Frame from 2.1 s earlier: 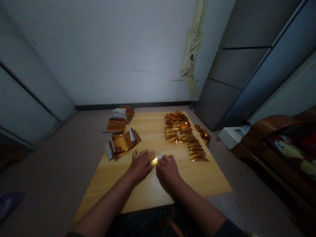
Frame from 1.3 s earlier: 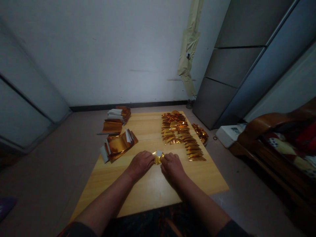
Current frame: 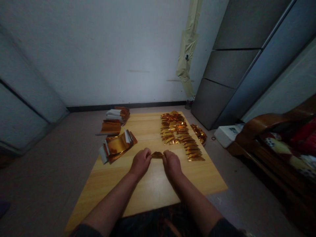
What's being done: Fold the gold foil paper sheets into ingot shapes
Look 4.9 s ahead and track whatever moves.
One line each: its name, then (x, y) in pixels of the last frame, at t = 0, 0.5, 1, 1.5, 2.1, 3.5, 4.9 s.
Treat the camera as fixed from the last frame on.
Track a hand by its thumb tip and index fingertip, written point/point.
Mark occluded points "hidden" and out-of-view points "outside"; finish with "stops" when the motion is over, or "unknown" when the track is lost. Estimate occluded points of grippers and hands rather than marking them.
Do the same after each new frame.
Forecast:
folded gold foil ingot: (157, 155) (157, 155) (157, 155) (156, 155) (157, 159) (154, 163) (151, 159)
left hand: (150, 156)/(150, 156) (150, 155)/(151, 156) (150, 155)/(152, 156) (149, 156)/(152, 154) (151, 162)/(152, 164) (154, 175)/(157, 166) (146, 166)/(149, 165)
right hand: (165, 155)/(163, 157) (165, 155)/(164, 157) (166, 156)/(163, 157) (164, 156)/(162, 154) (161, 163)/(161, 164) (164, 170)/(159, 174) (156, 160)/(154, 161)

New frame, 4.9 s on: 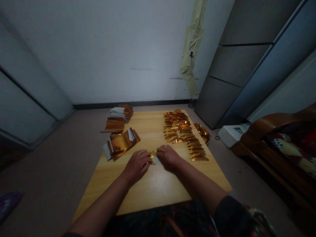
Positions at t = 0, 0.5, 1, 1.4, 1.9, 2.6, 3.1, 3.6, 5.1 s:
left hand: (149, 164)/(152, 163) (150, 162)/(151, 162) (151, 163)/(152, 162) (149, 163)/(152, 162) (148, 163)/(151, 163) (147, 156)/(147, 159) (147, 154)/(145, 159) (149, 151)/(145, 156) (150, 152)/(146, 154)
right hand: (158, 158)/(157, 159) (159, 158)/(158, 159) (157, 162)/(159, 160) (157, 161)/(159, 159) (155, 159)/(160, 160) (157, 154)/(158, 157) (158, 152)/(158, 155) (160, 153)/(159, 154) (162, 152)/(161, 153)

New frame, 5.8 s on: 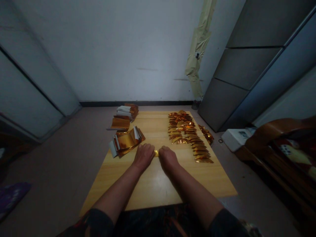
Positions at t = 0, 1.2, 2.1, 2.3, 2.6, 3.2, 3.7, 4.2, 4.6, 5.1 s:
left hand: (155, 151)/(153, 152) (154, 153)/(155, 152) (150, 153)/(155, 152) stops
right hand: (160, 154)/(159, 156) (163, 156)/(160, 157) (154, 154)/(161, 151) (157, 155)/(161, 152) (162, 155)/(161, 153) (164, 152)/(163, 154) (169, 153)/(167, 154) (164, 153)/(164, 154) (168, 153)/(165, 153) (158, 154)/(157, 154)

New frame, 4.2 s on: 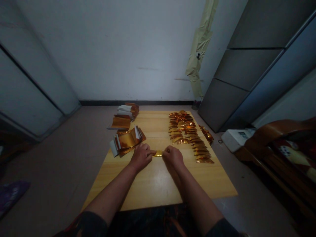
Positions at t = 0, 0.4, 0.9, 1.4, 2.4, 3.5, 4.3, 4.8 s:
left hand: (151, 154)/(156, 152) (151, 154)/(156, 152) (149, 154)/(156, 152) (149, 154)/(155, 152) (157, 157)/(162, 153) (157, 155)/(162, 151) stops
right hand: (165, 153)/(165, 154) (168, 153)/(166, 152) (158, 153)/(158, 154) (153, 153)/(157, 151) (158, 153)/(157, 153) (163, 148)/(165, 147) (167, 153)/(164, 152) (161, 151)/(161, 152)

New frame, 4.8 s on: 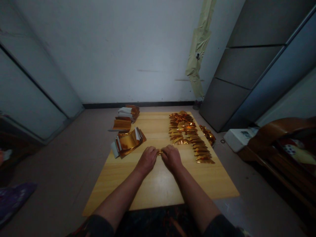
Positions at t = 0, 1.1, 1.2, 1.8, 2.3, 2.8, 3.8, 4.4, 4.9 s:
folded gold foil ingot: (159, 152) (157, 151) (157, 150) (158, 152) (158, 152) (158, 152) (161, 151) (195, 133) (189, 131)
left hand: (157, 154)/(161, 151) (155, 150)/(155, 147) (155, 151)/(156, 147) (156, 152)/(157, 146) (157, 153)/(158, 143) (157, 153)/(157, 145) (156, 152)/(155, 144) (157, 153)/(156, 147) (157, 153)/(157, 149)
right hand: (162, 152)/(161, 153) (164, 151)/(162, 154) (164, 151)/(162, 154) (164, 149)/(163, 153) (164, 149)/(163, 153) (164, 150)/(163, 153) (167, 149)/(165, 149) (196, 135)/(195, 135) (189, 133)/(189, 133)

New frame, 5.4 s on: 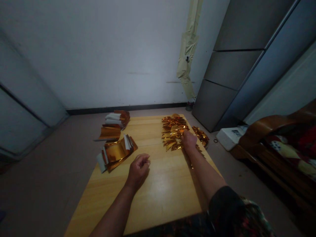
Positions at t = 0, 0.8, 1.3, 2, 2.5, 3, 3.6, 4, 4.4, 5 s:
gold foil sheet with white back: (115, 151) (115, 148) (116, 149) (120, 143) (121, 146) (142, 153) (139, 165) (147, 165) (150, 173) (146, 164)
left hand: (149, 161)/(150, 158) (130, 152)/(126, 149) (130, 150)/(131, 152) (124, 148)/(125, 151) (121, 149)/(123, 150) (139, 151)/(137, 150) unknown
right hand: (184, 136)/(184, 135) (156, 161)/(156, 163) (156, 161)/(156, 162) (156, 161)/(156, 162) (156, 161)/(156, 162) (151, 169)/(153, 151) (152, 162)/(147, 154) (156, 160)/(152, 148) (158, 181)/(155, 179) (154, 158)/(153, 158)

